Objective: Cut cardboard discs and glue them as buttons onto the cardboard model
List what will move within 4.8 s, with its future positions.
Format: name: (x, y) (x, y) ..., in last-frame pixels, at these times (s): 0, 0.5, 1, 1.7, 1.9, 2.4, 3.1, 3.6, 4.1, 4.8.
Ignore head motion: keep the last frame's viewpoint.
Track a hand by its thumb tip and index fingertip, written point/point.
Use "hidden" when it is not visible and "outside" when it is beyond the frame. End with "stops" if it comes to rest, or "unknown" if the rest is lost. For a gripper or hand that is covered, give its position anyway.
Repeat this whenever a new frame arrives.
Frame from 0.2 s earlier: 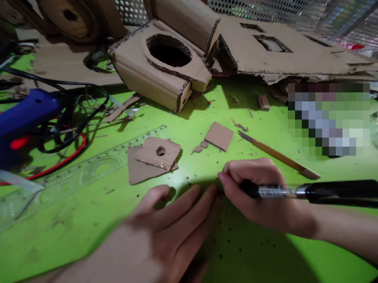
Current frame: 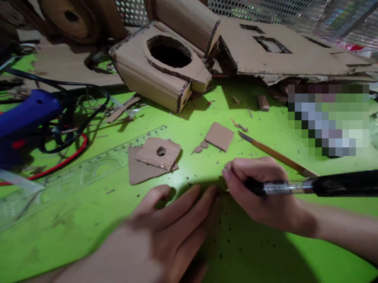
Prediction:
black pen: (307, 187) (316, 244) (301, 231) (347, 232) (343, 228) (346, 229) (346, 204) (344, 219) (322, 192) (301, 206)
small cardboard disc: (220, 193) (222, 181) (223, 176) (231, 171) stops
small cardboard disc: (198, 149) (198, 149) (202, 150) (213, 185) (214, 184) (213, 196) (213, 216) (223, 207) (225, 199) (222, 198)
left hand: (207, 239)/(222, 215) (200, 242)/(215, 210) (198, 189)/(203, 161) (206, 198)/(212, 190) (206, 190)/(210, 185) (212, 177)/(206, 180) (196, 225)/(211, 222) (204, 241)/(220, 213) (210, 250)/(225, 213) (212, 236)/(226, 216)
right hand: (221, 177)/(258, 201) (230, 187)/(226, 194) (236, 180)/(232, 189) (244, 167)/(228, 168) (241, 168)/(227, 168) (243, 166)/(229, 167) (240, 167)/(233, 172) (241, 177)/(249, 190) (244, 172)/(269, 207) (226, 179)/(256, 209)

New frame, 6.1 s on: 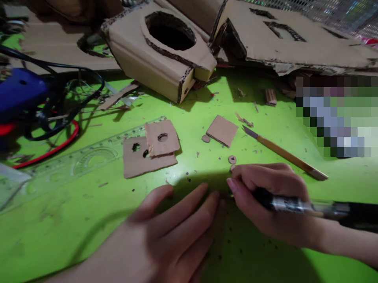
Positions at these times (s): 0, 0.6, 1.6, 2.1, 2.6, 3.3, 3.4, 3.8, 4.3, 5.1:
left hand: (213, 240)/(227, 222) (210, 235)/(223, 217) (212, 239)/(222, 219) (215, 240)/(228, 216) (223, 245)/(231, 220) (219, 252)/(224, 222) (217, 248)/(223, 218) (212, 242)/(218, 224) (212, 240)/(221, 218) (214, 242)/(221, 221)

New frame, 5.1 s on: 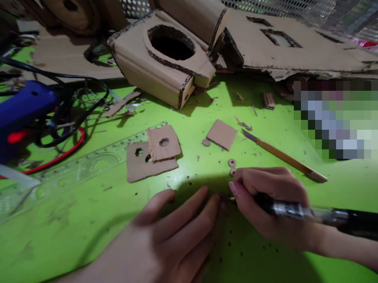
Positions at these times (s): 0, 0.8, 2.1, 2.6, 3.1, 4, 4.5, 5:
left hand: (215, 245)/(221, 224) (218, 248)/(225, 221) stops

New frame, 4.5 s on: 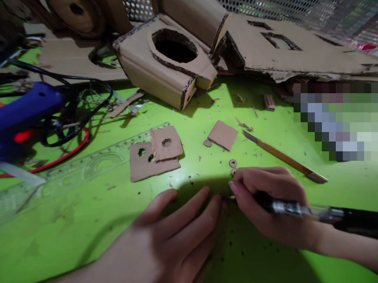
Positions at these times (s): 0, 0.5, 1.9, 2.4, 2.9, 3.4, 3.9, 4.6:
black pen: (309, 211) (309, 211) (357, 177) (347, 177) (337, 168) (344, 172) (355, 189) (309, 202)
small cardboard disc: (226, 200) (225, 199) (226, 175) (229, 163) stops
small cardboard disc: (207, 143) (207, 143) (207, 143) (207, 143) (213, 145) (241, 195) (236, 211) hidden
left hand: (219, 243)/(226, 218) (215, 244)/(225, 218) (209, 220)/(226, 190) (216, 204)/(228, 174) (206, 162)/(210, 146) (221, 228)/(231, 201) (210, 234)/(230, 209) unknown
right hand: (230, 182)/(261, 213) (230, 184)/(264, 214) (257, 145)/(278, 173) (257, 148)/(277, 175) (254, 145)/(274, 169) (256, 149)/(277, 174) (248, 166)/(272, 190) (228, 179)/(265, 206)

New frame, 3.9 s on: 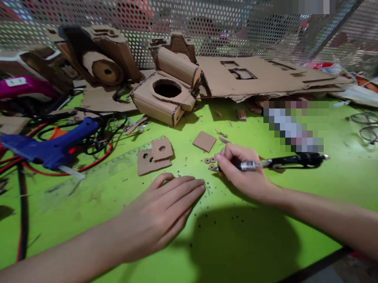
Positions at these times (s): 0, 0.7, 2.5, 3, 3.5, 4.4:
black pen: (272, 164) (243, 173) (237, 177) (236, 176) (235, 176) (239, 175)
right hand: (212, 158)/(229, 172) (202, 169)/(222, 182) (202, 172)/(219, 185) stops

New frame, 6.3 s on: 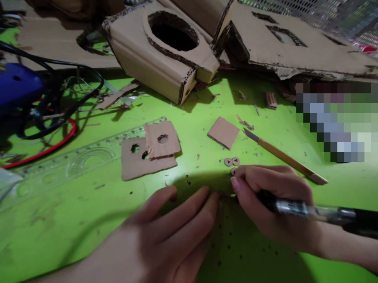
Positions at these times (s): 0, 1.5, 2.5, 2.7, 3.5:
left hand: (209, 229)/(220, 221) (210, 230)/(222, 217) (212, 232)/(223, 215) stops

